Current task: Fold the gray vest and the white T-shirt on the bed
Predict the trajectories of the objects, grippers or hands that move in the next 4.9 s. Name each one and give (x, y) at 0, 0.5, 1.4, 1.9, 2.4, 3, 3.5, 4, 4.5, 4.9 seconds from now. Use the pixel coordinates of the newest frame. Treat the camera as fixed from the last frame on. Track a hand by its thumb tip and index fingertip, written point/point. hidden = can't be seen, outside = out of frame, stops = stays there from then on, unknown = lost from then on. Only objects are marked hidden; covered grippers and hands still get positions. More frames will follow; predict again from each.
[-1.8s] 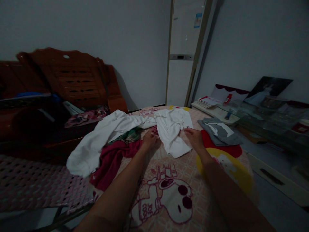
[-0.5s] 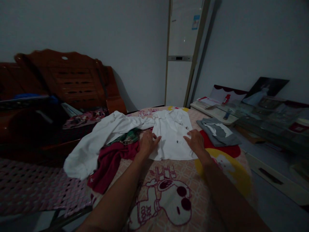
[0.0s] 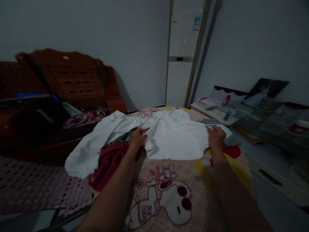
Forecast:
white T-shirt: (175, 135) (175, 136) (171, 135) (171, 135) (171, 135) (172, 134) (174, 134) (174, 143) stops
left hand: (146, 137)/(146, 134) (146, 135)/(145, 137) (137, 118)/(133, 117) (140, 122)/(139, 121) (149, 127)/(147, 124) (142, 133)/(142, 135) (142, 136)/(143, 137) (142, 151)/(139, 150) (148, 135)/(149, 136) (148, 127)/(151, 124)
right hand: (208, 130)/(207, 130) (204, 132)/(203, 128) (184, 140)/(182, 139) (183, 140)/(182, 139) (183, 140)/(182, 139) (173, 150)/(172, 146) (173, 155)/(169, 156) (174, 176)/(170, 175) (166, 181)/(169, 180) (166, 179)/(168, 179)

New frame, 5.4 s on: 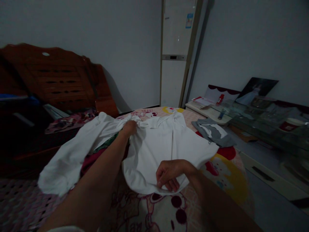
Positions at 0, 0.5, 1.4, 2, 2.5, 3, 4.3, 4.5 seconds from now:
left hand: (135, 128)/(136, 126) (160, 146)/(160, 138) stops
right hand: (158, 191)/(162, 188) (174, 148)/(173, 150) (200, 139)/(198, 137) (197, 138)/(197, 136) unknown

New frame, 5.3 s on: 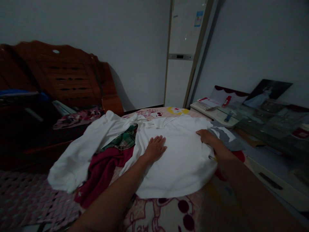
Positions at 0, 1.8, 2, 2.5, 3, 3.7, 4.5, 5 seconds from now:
white T-shirt: (172, 154) (172, 149) (173, 155) (174, 156) (174, 159) (177, 155) stops
right hand: (203, 138)/(196, 134) (244, 155)/(240, 151) (242, 169)/(237, 168) (189, 184)/(186, 181) (171, 196)/(166, 194) (165, 164)/(161, 154) stops

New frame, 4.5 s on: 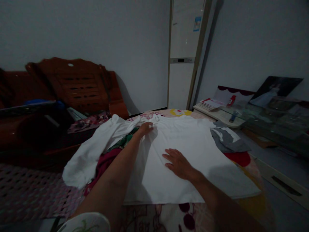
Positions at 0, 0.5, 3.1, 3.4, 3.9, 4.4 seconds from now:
white T-shirt: (180, 155) (180, 155) (189, 155) stops
left hand: (151, 128)/(152, 124) (137, 150)/(135, 149) unknown
right hand: (166, 164)/(162, 156) (167, 163)/(163, 156) (180, 177)/(172, 166) (178, 186)/(168, 172) (184, 193)/(179, 188) (184, 187)/(185, 184)

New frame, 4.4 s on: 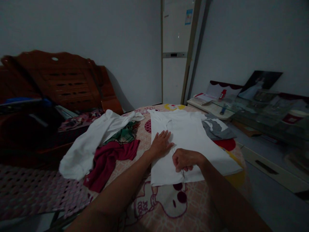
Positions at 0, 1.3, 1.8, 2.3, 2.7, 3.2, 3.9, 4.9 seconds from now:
white T-shirt: (182, 144) (182, 144) (178, 143) (176, 144) (176, 144) (173, 147) (173, 146) (174, 143)
left hand: (172, 144)/(171, 134) (174, 148)/(174, 139) (198, 126)/(200, 123) (206, 126)/(203, 123) (192, 117)/(193, 116) (176, 123)/(179, 116) (170, 122)/(174, 117) (194, 176)/(198, 179)
right hand: (177, 171)/(178, 169) (219, 134)/(215, 136) (209, 136)/(210, 138) (208, 139)/(214, 141) (209, 143)/(210, 142) (198, 154)/(190, 149) (193, 139)/(194, 142) (201, 139)/(202, 142)

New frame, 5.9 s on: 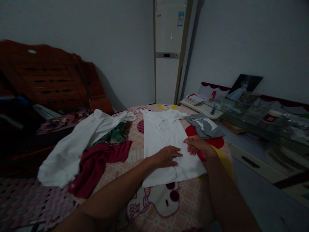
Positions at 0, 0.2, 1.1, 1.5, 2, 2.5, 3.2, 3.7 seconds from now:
left hand: (178, 167)/(184, 156) (177, 165)/(182, 154) (165, 145)/(165, 137) (165, 146)/(165, 137) (147, 147)/(144, 151) (152, 169)/(143, 175) (165, 164)/(166, 149) (169, 182)/(172, 171)
right hand: (184, 141)/(185, 144) (185, 140)/(185, 143) (185, 140)/(184, 141) (185, 140)/(184, 142) (186, 140)/(184, 141) (186, 140)/(185, 141) (181, 144)/(179, 143) (182, 158)/(177, 155)

